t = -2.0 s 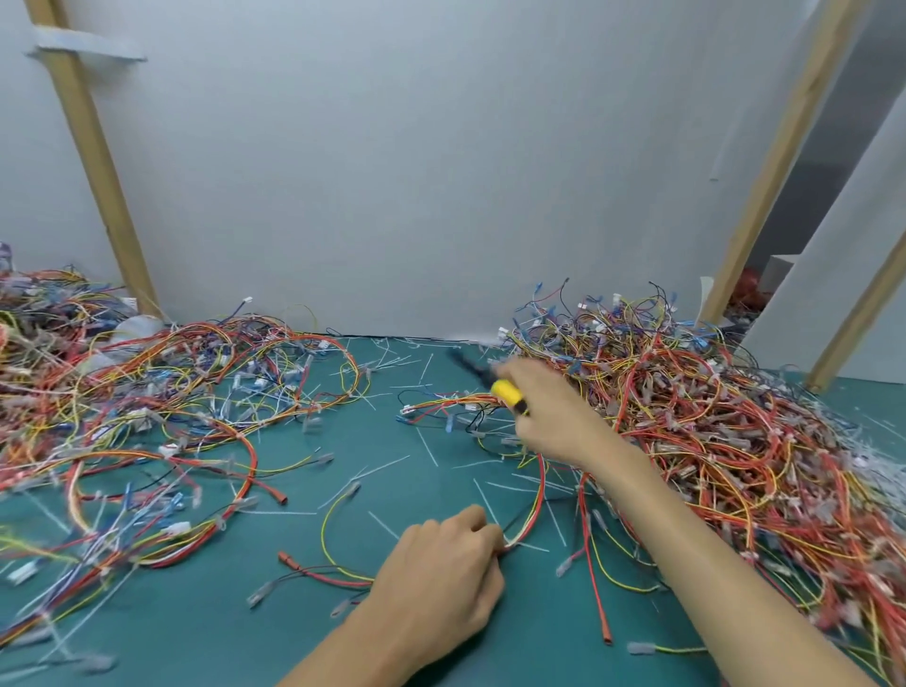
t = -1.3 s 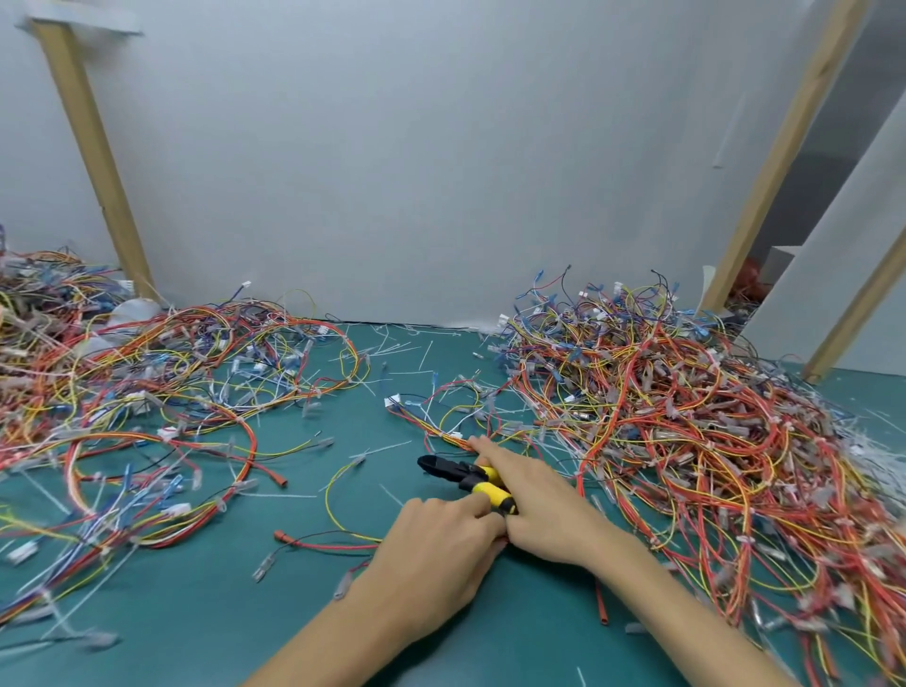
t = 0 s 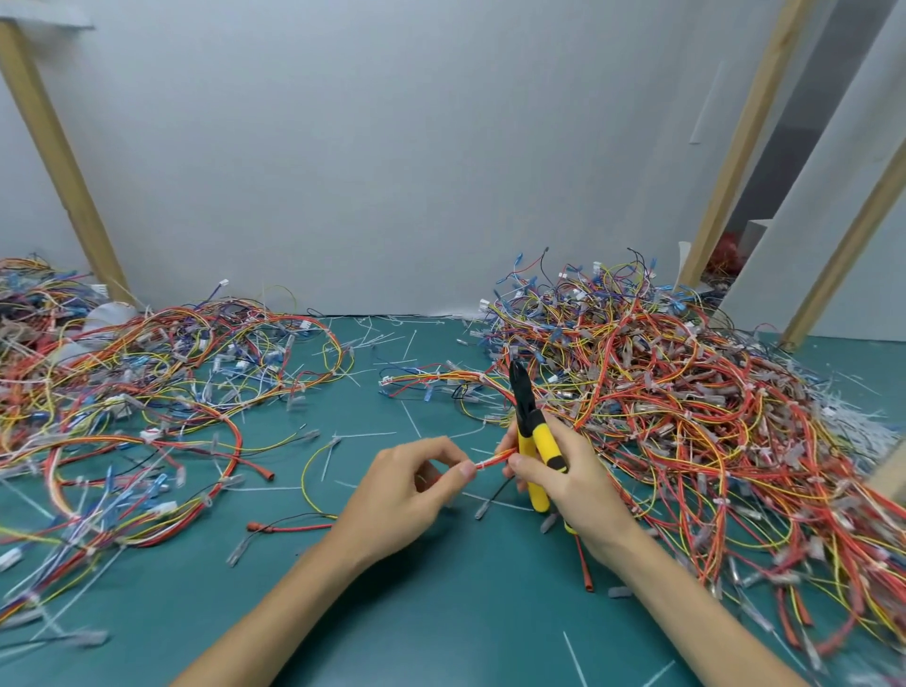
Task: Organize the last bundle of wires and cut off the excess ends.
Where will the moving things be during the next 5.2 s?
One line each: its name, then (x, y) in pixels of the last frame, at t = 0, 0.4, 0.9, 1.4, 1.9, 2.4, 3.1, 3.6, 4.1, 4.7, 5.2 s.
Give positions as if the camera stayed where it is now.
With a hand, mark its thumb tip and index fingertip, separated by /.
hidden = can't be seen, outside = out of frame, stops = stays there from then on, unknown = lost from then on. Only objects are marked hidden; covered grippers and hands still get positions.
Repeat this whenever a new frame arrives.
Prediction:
yellow and black wire cutters: (539, 443) (523, 461) (526, 449) (519, 460) (526, 465) (514, 475) (512, 479) (522, 483) (528, 482) (508, 485) (506, 470)
bundle of red, yellow and black wires: (503, 455) (492, 454) (493, 478) (490, 470) (511, 417) (512, 419) (513, 421) (519, 425) (524, 435) (518, 425) (519, 422)
left hand: (474, 465)/(468, 483) (470, 455)/(481, 480) (457, 465)/(440, 465) (441, 465)/(433, 463) (435, 448)/(427, 452) (437, 450)/(428, 463) (438, 455)/(431, 465) (448, 454)/(436, 466) (453, 459)/(442, 464) (437, 453)/(430, 468) (438, 445)/(424, 460)
right hand: (504, 456)/(504, 446) (494, 469)/(491, 445) (506, 469)/(509, 459) (496, 475)/(506, 459) (528, 492)/(524, 440) (513, 494)/(520, 470) (517, 496)/(526, 481) (532, 505)/(538, 501) (493, 473)/(543, 513) (475, 482)/(524, 488) (478, 474)/(497, 461)

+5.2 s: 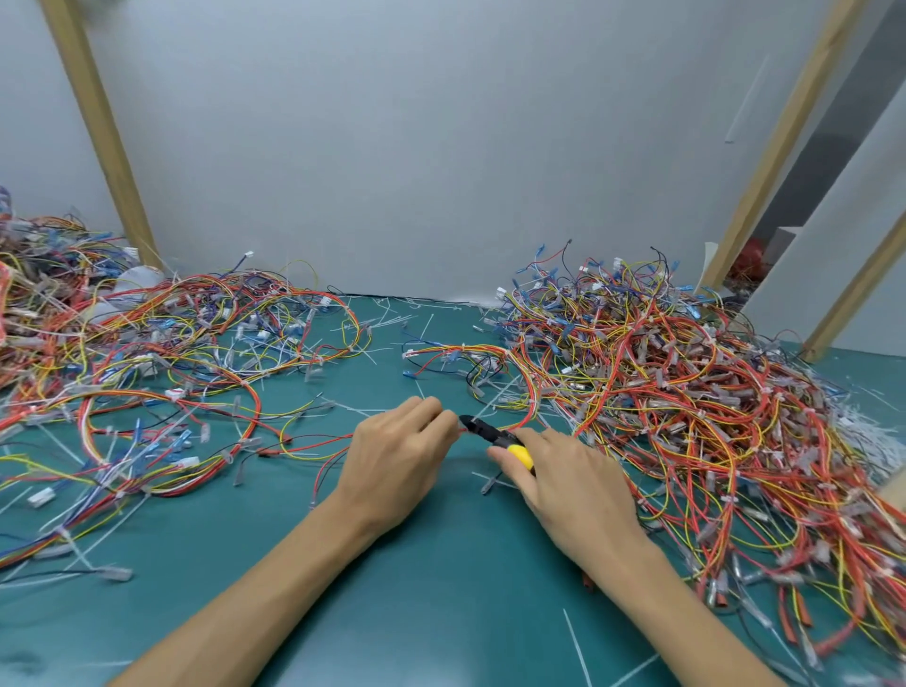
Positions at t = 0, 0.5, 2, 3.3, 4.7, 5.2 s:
yellow and black wire cutters: (517, 452) (522, 457) (543, 442) (578, 424) (554, 434) (538, 458)
bundle of red, yellow and black wires: (534, 407) (533, 409) (503, 433) (535, 430) (516, 455) (494, 455)
left hand: (452, 423)/(438, 436) (459, 426)/(444, 436) (468, 437)/(463, 436) (484, 432)/(463, 475) (466, 460)/(459, 455) (445, 455)/(436, 450)
right hand: (490, 453)/(508, 444) (500, 449)/(541, 476) (503, 437)/(523, 432) (552, 427)/(556, 416) (529, 439)/(549, 420) (519, 469)/(525, 429)

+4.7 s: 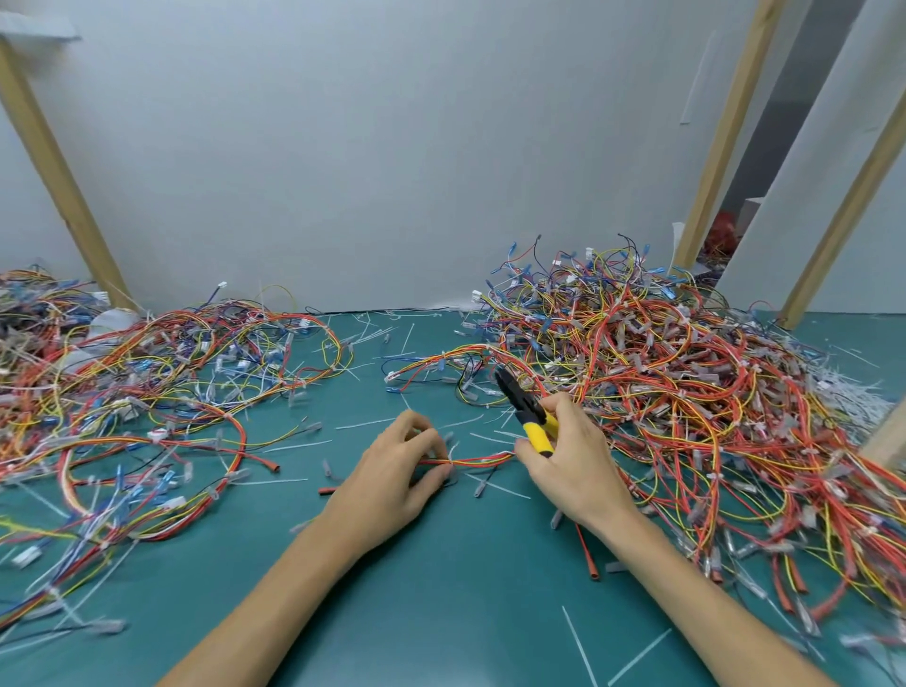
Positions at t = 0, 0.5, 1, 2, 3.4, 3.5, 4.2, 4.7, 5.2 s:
yellow and black wire cutters: (538, 431) (524, 457) (512, 470) (515, 452) (507, 457) (508, 458) (511, 481) (509, 470) (506, 467)
bundle of red, yellow and black wires: (503, 456) (481, 459) (535, 395) (535, 406) stops
left hand: (454, 466)/(446, 463) (433, 465)/(423, 460) (442, 459)/(432, 466) (444, 431)/(444, 440) (442, 430)/(433, 436) (443, 431)/(434, 436) (462, 446)/(455, 448) (449, 433)/(453, 456) (454, 447)/(460, 455)
right hand: (514, 438)/(531, 418) (507, 470)/(510, 429) (498, 487)/(502, 444) (479, 453)/(531, 478) (477, 453)/(504, 471) (478, 454)/(506, 466) (479, 437)/(499, 499) (475, 438)/(501, 494) (472, 466)/(510, 465)

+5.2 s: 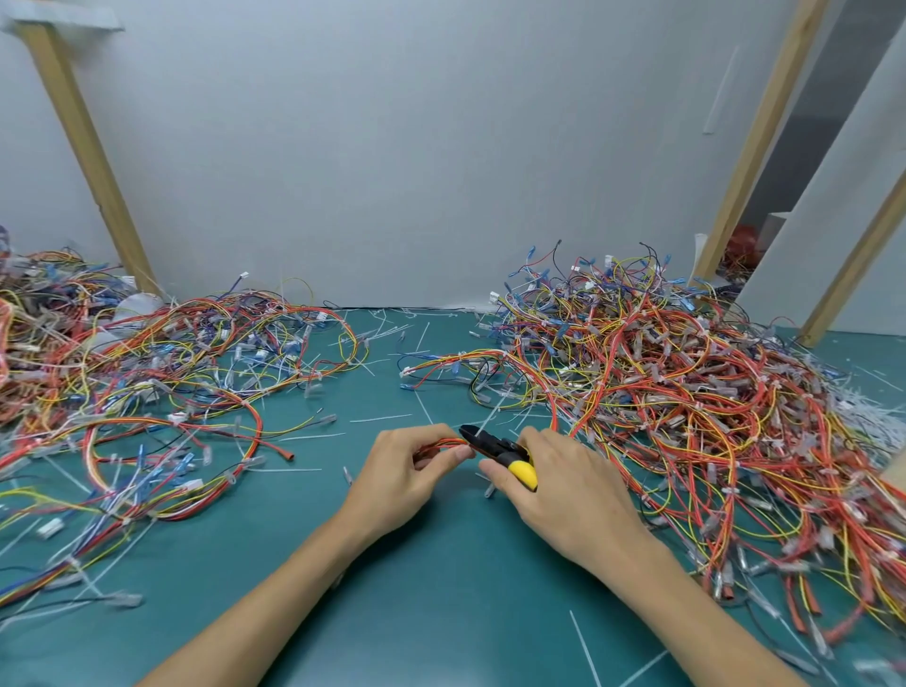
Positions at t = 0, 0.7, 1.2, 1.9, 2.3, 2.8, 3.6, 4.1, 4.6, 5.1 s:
yellow and black wire cutters: (520, 469) (521, 473) (519, 472) (525, 472) (525, 474) (525, 471) (526, 472) (527, 468) (476, 515) (495, 527)
bundle of red, yellow and black wires: (553, 412) (557, 416) (554, 413) (552, 415) (551, 415) (552, 414) (553, 414) (546, 405) (533, 410) (521, 439)
left hand: (468, 447)/(473, 454) (473, 454)/(479, 461) (463, 442)/(464, 458) (467, 447)/(470, 459) (468, 447)/(468, 460) (468, 446)/(468, 457) (469, 446)/(469, 456) (440, 423)/(439, 427) (410, 413)/(408, 417) (424, 435)/(428, 432)
right hand: (486, 466)/(523, 467) (481, 472)/(528, 478) (487, 465)/(523, 469) (488, 468)/(526, 478) (487, 467)/(528, 480) (492, 467)/(524, 477) (493, 464)/(522, 483) (493, 472)/(528, 469) (447, 537)/(451, 486) (513, 389)/(506, 392)

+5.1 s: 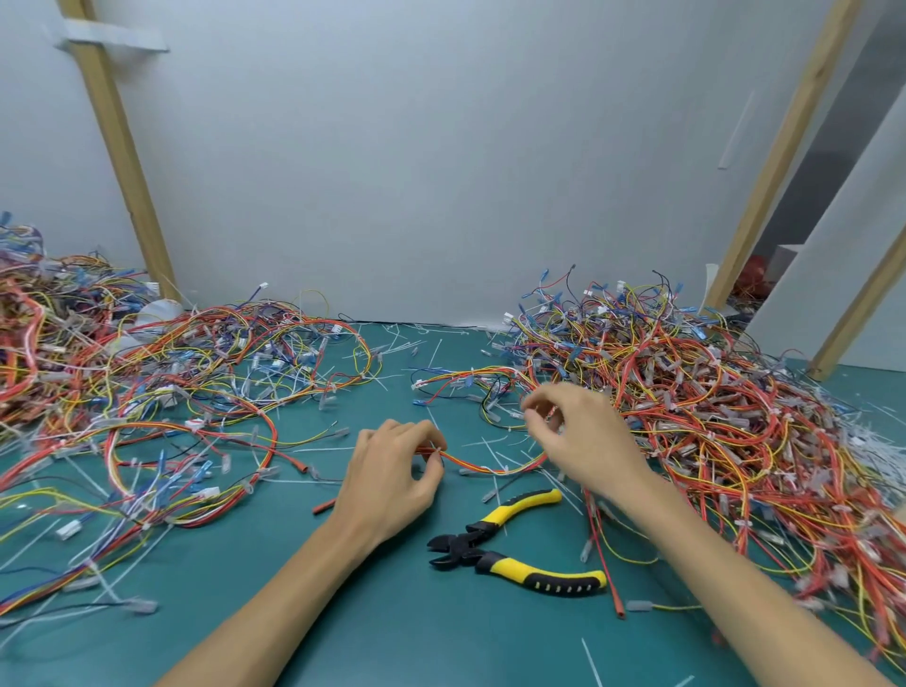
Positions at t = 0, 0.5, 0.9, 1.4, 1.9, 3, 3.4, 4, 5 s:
bundle of red, yellow and black wires: (535, 462) (560, 451) (515, 434) (509, 430) (495, 430) (539, 399) (538, 418) (513, 407) (505, 312)
left hand: (438, 453)/(442, 451) (458, 461)/(448, 475) (457, 466)/(470, 464) (454, 457)/(465, 441) (450, 424)/(454, 408) (536, 324)/(562, 349) (511, 350)/(533, 364) (513, 319)/(516, 327) (440, 265)/(456, 272)
right hand: (528, 411)/(521, 413) (485, 379)/(479, 369) (495, 315)/(497, 290) (503, 340)/(507, 317) (508, 337)/(511, 325) (539, 309)/(517, 297) (524, 303)/(509, 290) (523, 318)/(497, 321) (516, 351)/(479, 337)

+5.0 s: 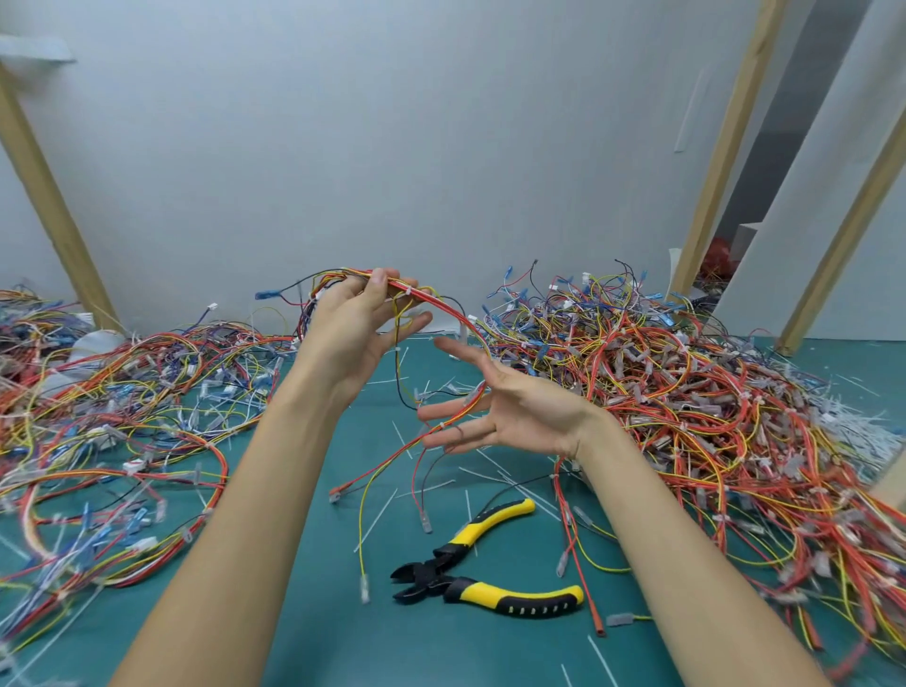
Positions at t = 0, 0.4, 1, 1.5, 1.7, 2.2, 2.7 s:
yellow and black wire cutters: (477, 572) (477, 572) (477, 572) (477, 572) (477, 572) (474, 545) (568, 499)
bundle of red, yellow and black wires: (460, 316) (467, 321) (457, 287) (583, 303) (574, 330) hidden hidden
left hand: (383, 272)/(400, 278) (397, 281)/(411, 282) (460, 298)/(461, 303) (541, 336)/(528, 322) (495, 403)/(496, 394) (395, 465)/(399, 447) (375, 453)/(379, 448)
right hand: (472, 357)/(433, 344) (494, 363)/(456, 349) (486, 320)/(471, 261) (598, 343)/(598, 302) (592, 361)/(607, 331) (379, 626)/(343, 545) (469, 479)/(436, 445)

